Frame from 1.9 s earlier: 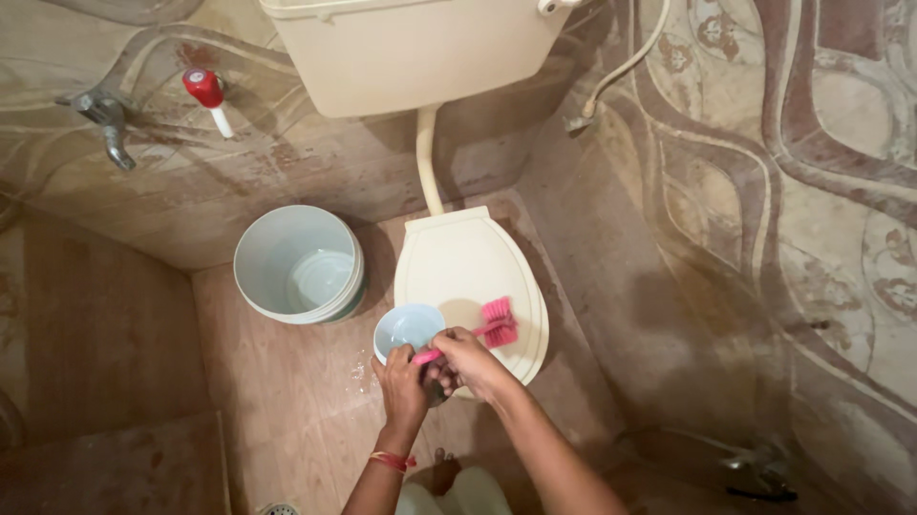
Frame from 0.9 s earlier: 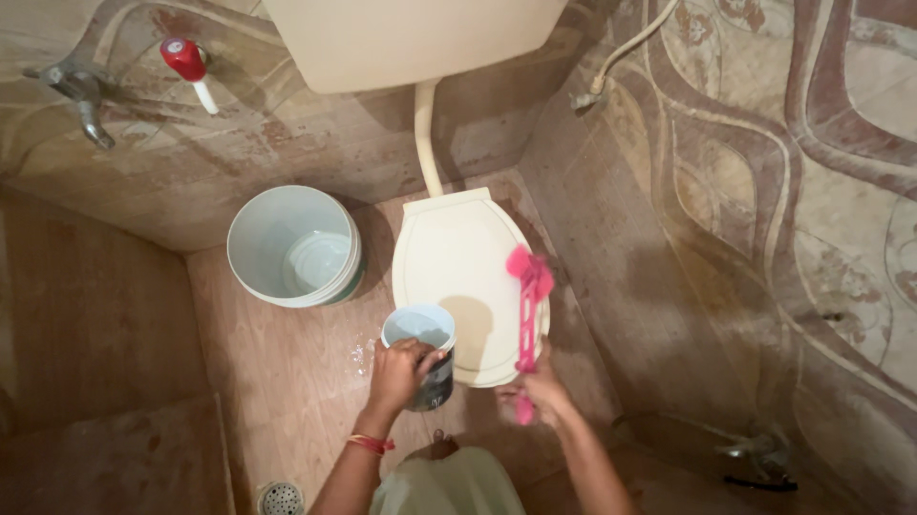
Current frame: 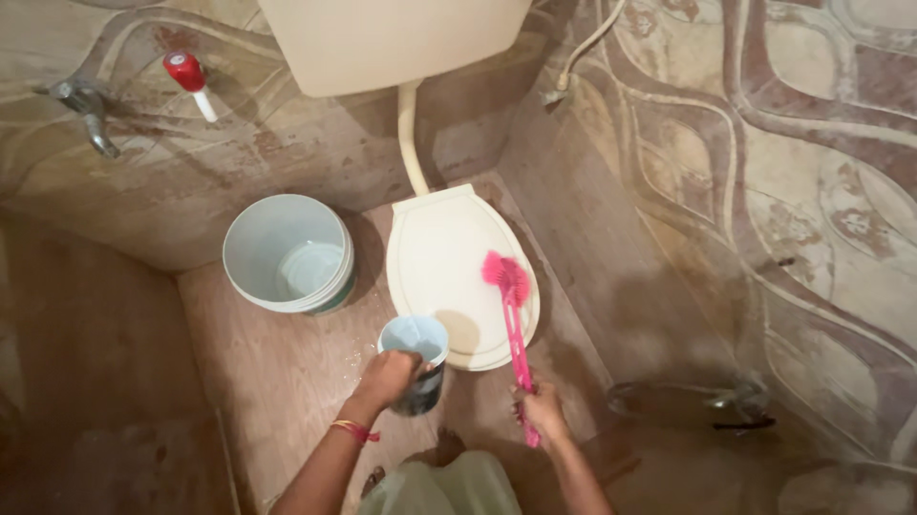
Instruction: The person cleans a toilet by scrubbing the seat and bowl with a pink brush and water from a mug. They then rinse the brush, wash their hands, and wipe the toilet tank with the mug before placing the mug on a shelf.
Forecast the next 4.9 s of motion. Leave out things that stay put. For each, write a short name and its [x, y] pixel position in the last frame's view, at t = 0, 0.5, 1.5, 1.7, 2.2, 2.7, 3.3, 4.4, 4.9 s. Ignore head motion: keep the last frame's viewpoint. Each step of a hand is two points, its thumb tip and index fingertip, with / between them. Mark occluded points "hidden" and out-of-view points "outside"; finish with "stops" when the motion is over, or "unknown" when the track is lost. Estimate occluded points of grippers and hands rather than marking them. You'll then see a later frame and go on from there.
pink toilet brush: [516, 336] [511, 342] [504, 342] [501, 337] [460, 334] [424, 331] [399, 342] [410, 369] [424, 391]
black mug with pale blue interior: [414, 360] [443, 343] [406, 338] [410, 360] [393, 344] [385, 322] [364, 321] [365, 344] [386, 358]
cream toilet lid: [456, 276] [456, 276] [456, 276] [456, 276] [456, 276] [456, 276] [462, 240] [397, 147] [397, 147]
left hand: [429, 365]/[414, 370] [457, 336]/[445, 341] [423, 346]/[413, 353] [418, 351]/[416, 354] [442, 371]/[422, 343] [435, 334]/[424, 329] [412, 347]/[400, 339] [414, 374]/[404, 367] [404, 403]/[413, 386]
right hand: [512, 388]/[513, 383] [511, 395]/[515, 373] [509, 396]/[516, 373] [501, 388]/[503, 369] [445, 363]/[436, 368] [496, 292]/[492, 296] [501, 293]/[510, 299] [417, 332]/[425, 362] [433, 382]/[410, 393]

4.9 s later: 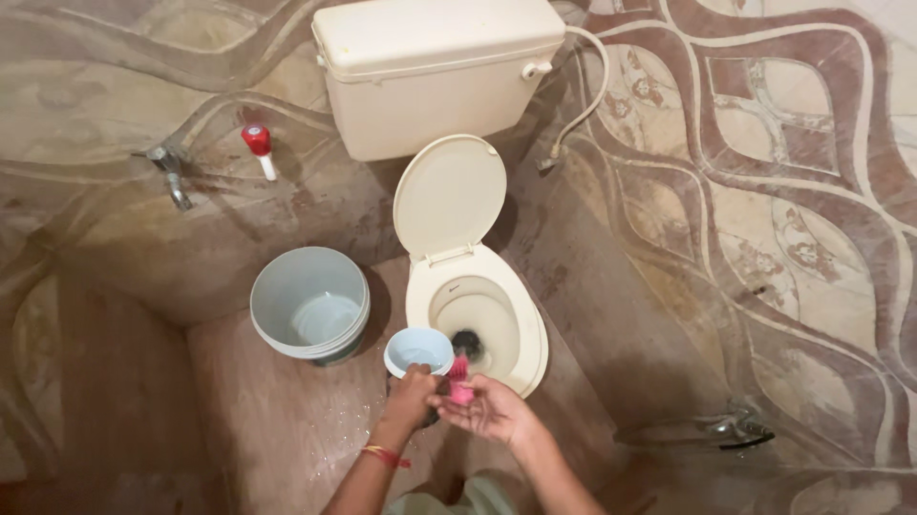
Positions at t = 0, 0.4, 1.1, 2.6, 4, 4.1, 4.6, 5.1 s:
pink toilet brush: [460, 385] [490, 302] [514, 231] [504, 245] [464, 250] [472, 269] [469, 230] [482, 223]
black mug with pale blue interior: [420, 360] [391, 342] [417, 229] [439, 292] [429, 299] stops
left hand: [434, 404]/[443, 388] [397, 325]/[415, 302] [422, 239]/[430, 216] [453, 301]/[452, 286] [441, 312]/[440, 294] stops
right hand: [468, 377]/[447, 386] [507, 346]/[499, 338] [522, 285]/[517, 267] [520, 307]/[520, 283] [485, 315]/[481, 292] [488, 318]/[482, 299] [482, 303]/[480, 278] [500, 301]/[501, 275]

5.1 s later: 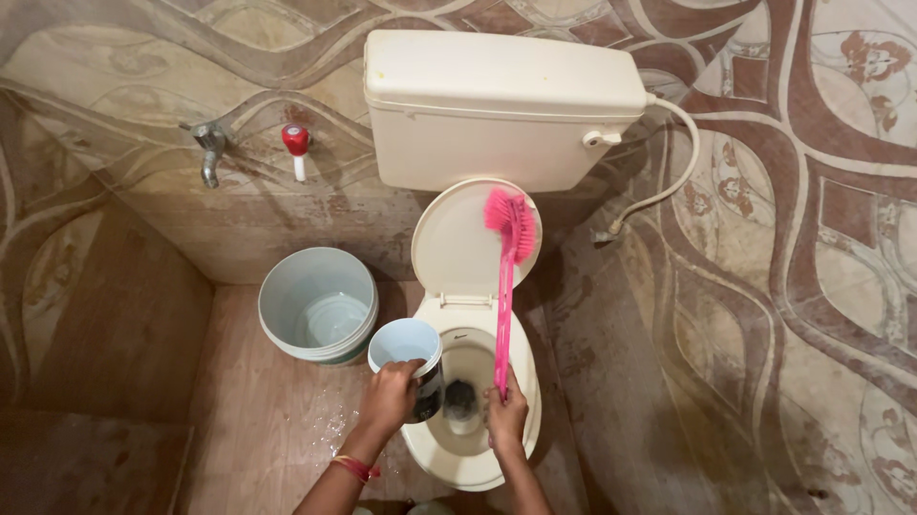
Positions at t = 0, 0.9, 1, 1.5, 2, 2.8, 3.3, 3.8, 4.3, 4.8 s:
pink toilet brush: [506, 300] [464, 309] [468, 320] [493, 326] [488, 321] [465, 340] [519, 335] [514, 375] [495, 405] [507, 407]
black mug with pale blue interior: [407, 363] [408, 363] [409, 362] [414, 372] [414, 378] [407, 381] [415, 376] [396, 415] [430, 392] [396, 430]
left hand: [413, 380]/[423, 363] [416, 382]/[422, 363] [415, 383]/[423, 364] [420, 391]/[429, 370] [417, 396]/[428, 378] [414, 399]/[421, 378] [421, 393]/[429, 373] [393, 420]/[412, 401] [432, 393]/[446, 375] [406, 418]/[417, 410]
right hand: [494, 391]/[507, 363] [452, 392]/[458, 370] [456, 400]/[463, 378] [480, 411]/[490, 384] [470, 396]/[480, 370] [489, 413]/[488, 386] [513, 411]/[522, 386] [520, 440]/[526, 413] [505, 477]/[511, 449] [509, 490]/[519, 463]

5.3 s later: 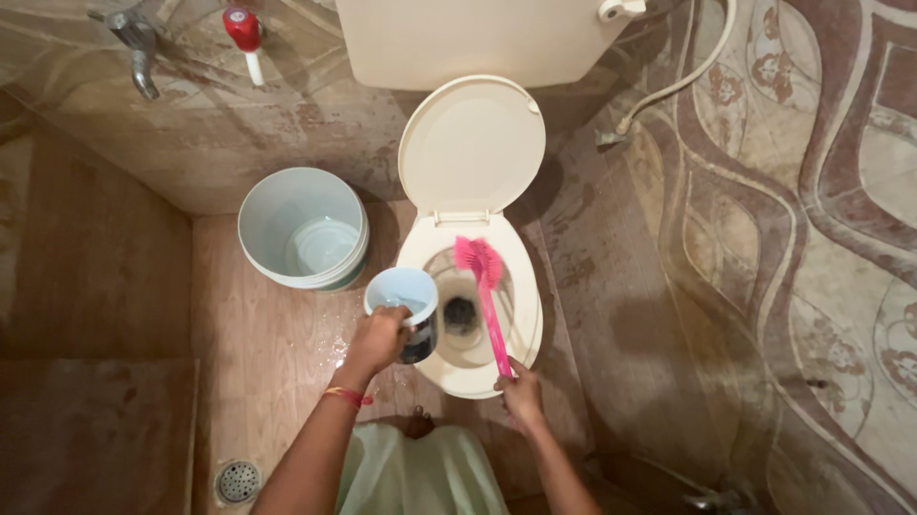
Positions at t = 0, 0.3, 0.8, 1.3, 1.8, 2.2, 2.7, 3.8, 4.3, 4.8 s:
pink toilet brush: [490, 312] [482, 315] [458, 354] [463, 335] [461, 308] [487, 345] [467, 305] [473, 313] [444, 326] [508, 364]
black mug with pale blue interior: [403, 310] [365, 329] [361, 321] [357, 319] [388, 313] [386, 310] [385, 320] [388, 318] [383, 327] [404, 353]
left hand: [411, 329]/[407, 317] [372, 346]/[365, 337] [366, 344]/[359, 340] [365, 343]/[357, 332] [388, 345]/[387, 342] [397, 347]/[388, 343] [396, 363]/[387, 352] [401, 352]/[392, 348] [392, 358]/[391, 353] [410, 381]/[415, 373]
right hand: [501, 382]/[507, 356] [484, 354]/[486, 340] [484, 380]/[475, 378] [492, 370]/[480, 349] [477, 352]/[473, 329] [515, 366]/[515, 368] [490, 359]/[492, 345] [477, 355]/[479, 348] [460, 394]/[462, 367] [537, 433]/[538, 439]

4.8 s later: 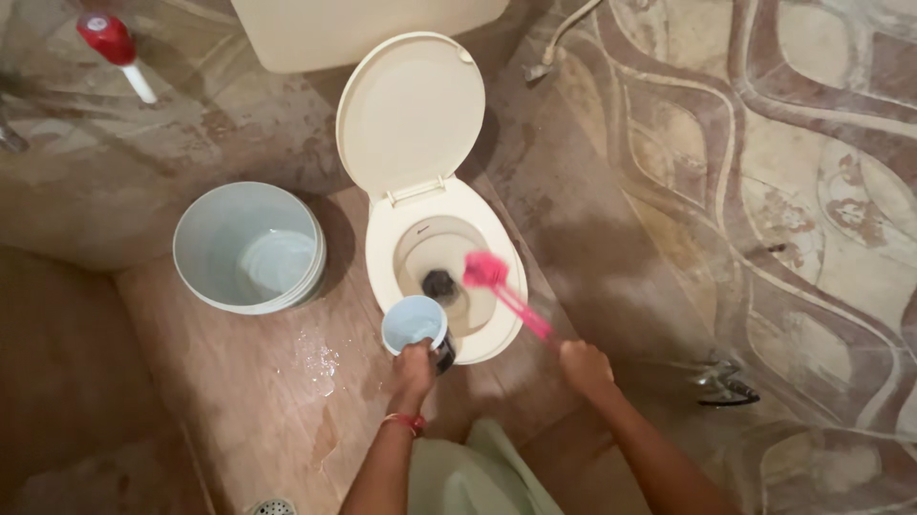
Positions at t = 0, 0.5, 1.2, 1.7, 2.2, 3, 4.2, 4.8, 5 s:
pink toilet brush: [516, 303] [522, 292] [532, 356] [503, 368] [448, 309] [493, 356] [546, 336] [554, 368] [560, 377]
black mug with pale blue interior: [417, 330] [425, 348] [392, 344] [388, 351] [385, 359] [409, 357] [410, 386] stops
left hand: [432, 354]/[434, 345] [443, 370]/[443, 364] [418, 363]/[410, 358] [407, 370]/[401, 360] [402, 378]/[396, 366] [424, 378]/[421, 369] [422, 410]/[423, 397] stops
right hand: [565, 354]/[567, 359] [551, 359]/[553, 358] [583, 411]/[587, 414] [555, 419]/[556, 416] [490, 362]/[485, 351] [533, 422]/[533, 418] [544, 387]/[540, 384] [565, 421]/[562, 409] [574, 423]/[568, 400]

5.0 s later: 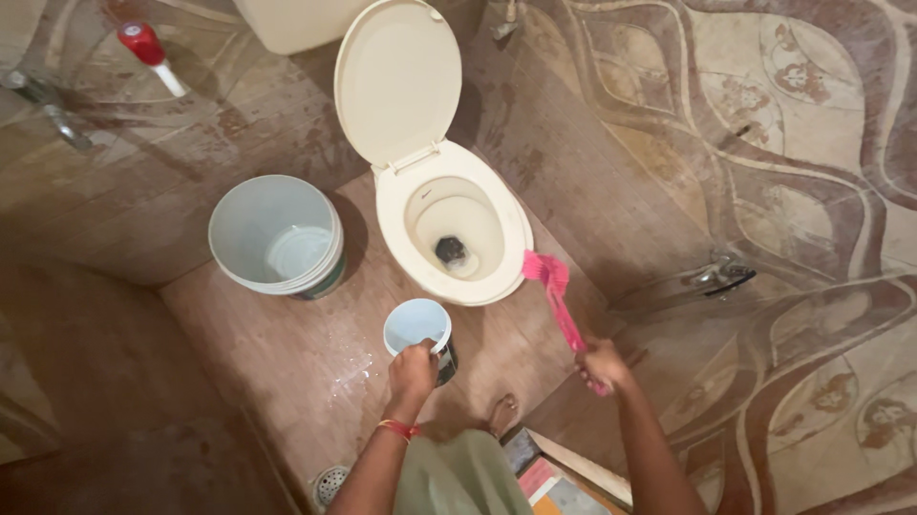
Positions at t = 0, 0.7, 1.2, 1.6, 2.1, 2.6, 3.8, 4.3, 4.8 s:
pink toilet brush: [563, 318] [442, 260] [450, 289] [468, 277] [461, 275] [466, 248] [493, 279] [486, 231] [449, 264]
black mug with pale blue interior: [421, 338] [421, 338] [408, 349] [401, 348] [405, 342] [402, 340] [383, 326] stops
left hand: [434, 354]/[433, 347] [435, 353]/[434, 345] [424, 365]/[421, 354] [418, 364]/[414, 353] [422, 357]/[416, 346] [419, 360]/[414, 349] [397, 347]/[394, 335] [399, 346]/[398, 334] [404, 351]/[403, 339]
right hand: [579, 358]/[573, 338] [492, 328]/[487, 304] [498, 339]/[486, 323] [498, 322]/[491, 309] [479, 301]/[475, 304] [472, 274]/[473, 274] [529, 267]/[519, 268] [508, 251]/[515, 240] [467, 282]/[465, 279]

